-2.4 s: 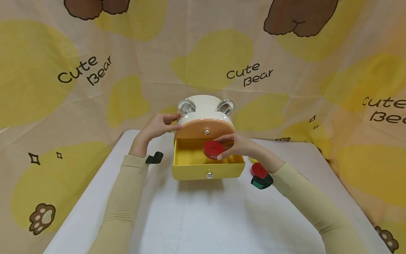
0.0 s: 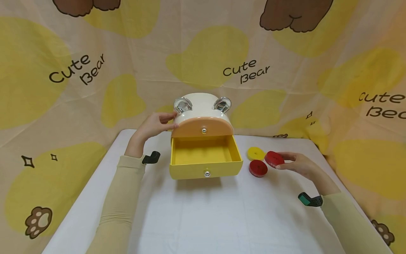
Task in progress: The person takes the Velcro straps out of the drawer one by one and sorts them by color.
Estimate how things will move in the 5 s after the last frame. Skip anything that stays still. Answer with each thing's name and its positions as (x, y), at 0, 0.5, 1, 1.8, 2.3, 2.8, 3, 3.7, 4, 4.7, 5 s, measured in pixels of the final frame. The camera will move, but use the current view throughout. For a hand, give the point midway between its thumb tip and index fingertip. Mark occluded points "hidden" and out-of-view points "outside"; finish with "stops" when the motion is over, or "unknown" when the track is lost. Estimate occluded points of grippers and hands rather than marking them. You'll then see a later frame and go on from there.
red Velcro strap roll: (274, 159) (279, 167) (278, 170) stops
right hand: (274, 161) (279, 168) (278, 170) (275, 170) (275, 170) (279, 161) (274, 158) (244, 168) (224, 177) (205, 180) (204, 177)

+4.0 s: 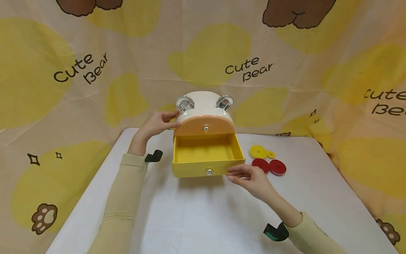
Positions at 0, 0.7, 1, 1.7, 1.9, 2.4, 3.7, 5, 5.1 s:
yellow drawer: (209, 159) (209, 159) (208, 159) (206, 151) (206, 149) (205, 144) stops
right hand: (226, 175) (207, 178) (206, 176) (204, 162) (203, 158) (202, 150) stops

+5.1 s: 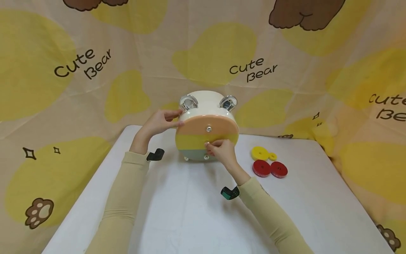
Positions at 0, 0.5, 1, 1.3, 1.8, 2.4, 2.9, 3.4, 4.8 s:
green drawer: (203, 155) (203, 155) (205, 155) (205, 155) (206, 156) (207, 159) (207, 162) (208, 166) (208, 174)
right hand: (204, 147) (205, 158) (202, 160) (202, 159) (202, 161) (204, 167) (204, 173) (204, 179) (205, 192)

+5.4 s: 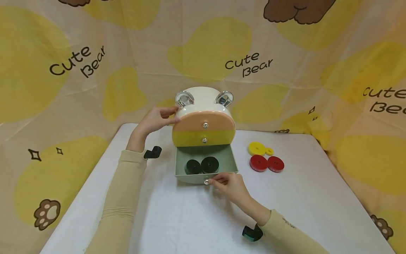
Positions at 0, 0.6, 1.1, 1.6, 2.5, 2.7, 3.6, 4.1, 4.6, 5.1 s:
large black Velcro strap roll: (210, 165) (210, 165) (210, 165) (207, 165) (205, 165) (205, 166) (208, 163) (216, 160) (224, 158) (235, 158)
right hand: (208, 183) (215, 157) (209, 154) (206, 160) (205, 167) (205, 167) (208, 161) (214, 158) (224, 157) (237, 157)

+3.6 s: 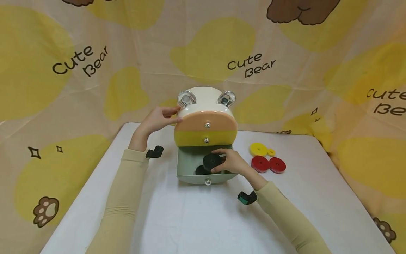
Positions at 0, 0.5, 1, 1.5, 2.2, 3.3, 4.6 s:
large black Velcro strap roll: (213, 163) (219, 160) (228, 159) (242, 158) (256, 164) (260, 177) (261, 177)
right hand: (210, 162) (216, 159) (226, 158) (239, 158) (254, 163) (258, 176) (261, 177)

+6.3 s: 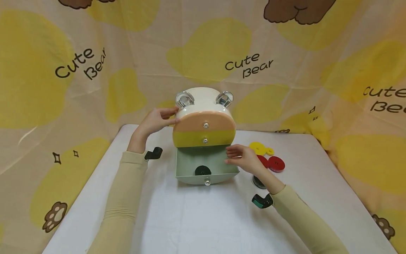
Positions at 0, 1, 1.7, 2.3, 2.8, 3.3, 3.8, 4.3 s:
small black Velcro strap roll: (203, 171) (203, 171) (200, 169) (199, 170) (199, 169) (201, 167) (206, 164) (217, 159)
right hand: (223, 155) (207, 170) (201, 170) (200, 170) (199, 170) (200, 168) (205, 164) (216, 159)

